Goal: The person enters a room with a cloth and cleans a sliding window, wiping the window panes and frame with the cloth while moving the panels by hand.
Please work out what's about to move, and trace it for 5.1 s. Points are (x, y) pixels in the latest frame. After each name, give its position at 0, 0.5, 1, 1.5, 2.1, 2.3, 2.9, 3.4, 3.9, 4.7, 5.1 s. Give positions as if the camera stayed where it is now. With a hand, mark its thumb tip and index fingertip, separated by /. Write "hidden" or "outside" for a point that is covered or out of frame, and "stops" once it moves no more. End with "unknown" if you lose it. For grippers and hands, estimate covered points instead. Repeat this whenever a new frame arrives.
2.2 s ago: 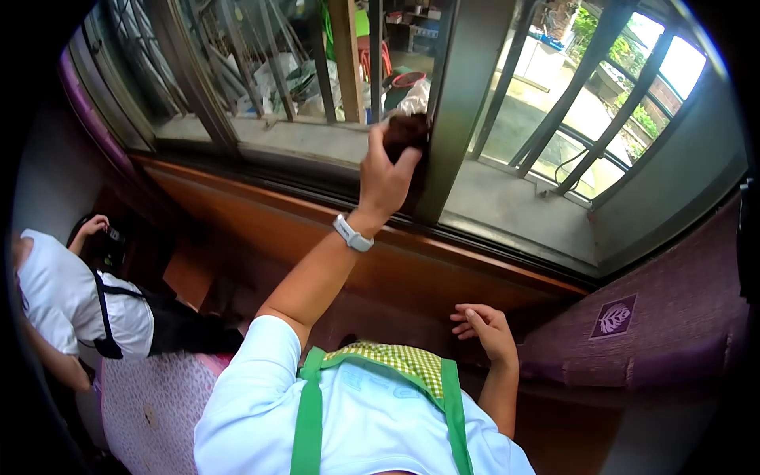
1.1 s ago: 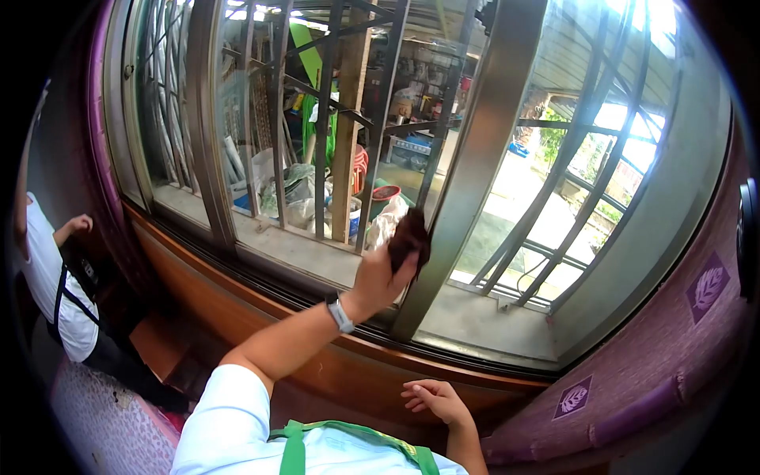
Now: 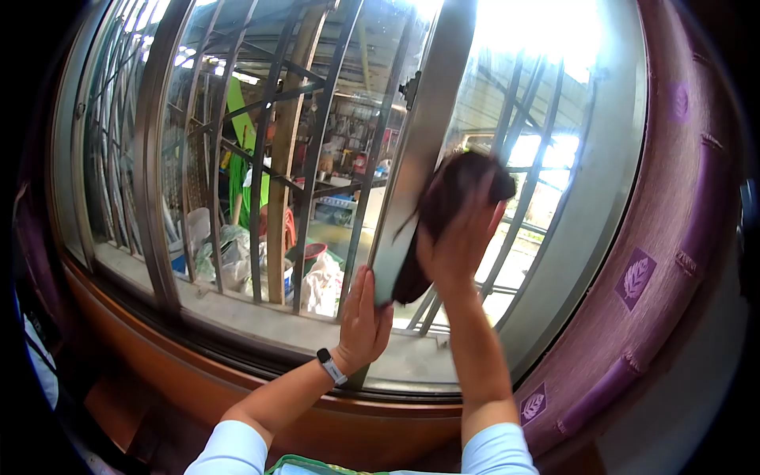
dark brown cloth: (454, 208) (555, 88) (582, 80) (624, 203) (526, 204) (599, 276) (387, 331) (571, 318) (372, 363) (512, 397) (399, 372)
left hand: (386, 312)/(367, 275) (390, 313)/(362, 277) (387, 312)/(360, 278) (380, 318)/(360, 286) (320, 402)/(303, 371) (268, 457)/(250, 438) outside outside outside outside outside
right hand: (425, 216)/(475, 176) (559, 50)/(571, 31) (554, 94)/(556, 92) (604, 186)/(608, 174) (507, 227)/(522, 204) (581, 265)/(588, 252) (408, 350)/(399, 329) (543, 316)/(562, 302) (392, 375)/(380, 363) (516, 401)/(522, 389) (397, 382)/(412, 364)

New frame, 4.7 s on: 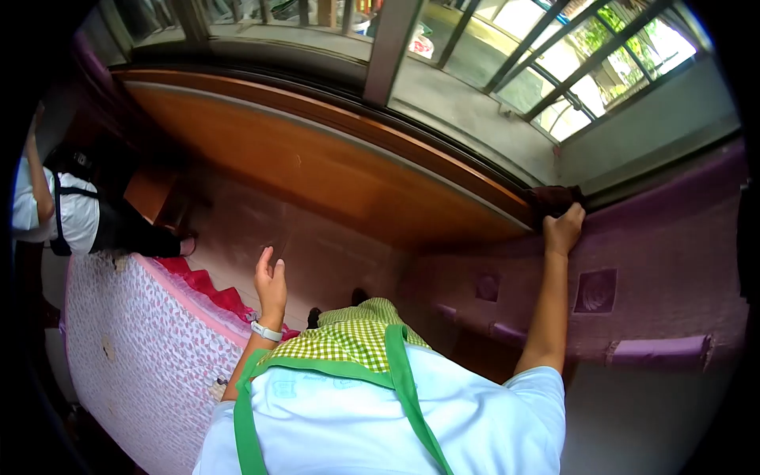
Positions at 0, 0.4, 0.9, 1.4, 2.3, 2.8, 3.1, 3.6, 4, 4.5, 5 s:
dark brown cloth: (553, 202) (421, 66) (659, 153) (717, 329) (587, 212) hidden hidden hidden hidden (632, 165) (503, 205)
purple curtain with leaf patches: (623, 291) (623, 291) (673, 288) (640, 351) (617, 299) stops
left hand: (278, 259)/(270, 245) (253, 274)/(246, 264) (275, 265)/(269, 253) (328, 239)/(326, 225) (340, 233)/(339, 222) (420, 229)/(421, 214) (540, 155)/(559, 134) (590, 102)/(612, 75) (395, 167)/(399, 140) (241, 296)/(238, 285) (262, 277)/(262, 264)
right hand: (556, 211)/(568, 200) (417, 83)/(437, 57) (651, 148)/(681, 152) unknown

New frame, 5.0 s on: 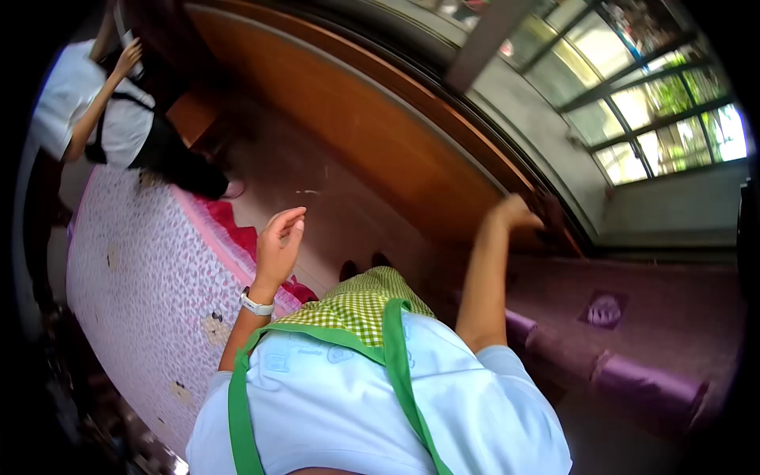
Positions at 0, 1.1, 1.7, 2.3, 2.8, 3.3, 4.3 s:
dark brown cloth: (545, 216) (570, 241) (449, 123) (474, 137) (425, 104) (285, 26) (201, 2)
left hand: (300, 221)/(303, 208) (383, 207)/(389, 197) (318, 216)/(320, 205) (346, 201)/(347, 191) (293, 164)/(296, 156) (207, 160)/(210, 154) (168, 137)/(168, 135)
right hand: (550, 218)/(548, 208) (568, 224)/(577, 226) (454, 107)/(453, 104) (478, 146)/(470, 126) (433, 107)/(419, 96) (298, 27)/(278, 22) outside

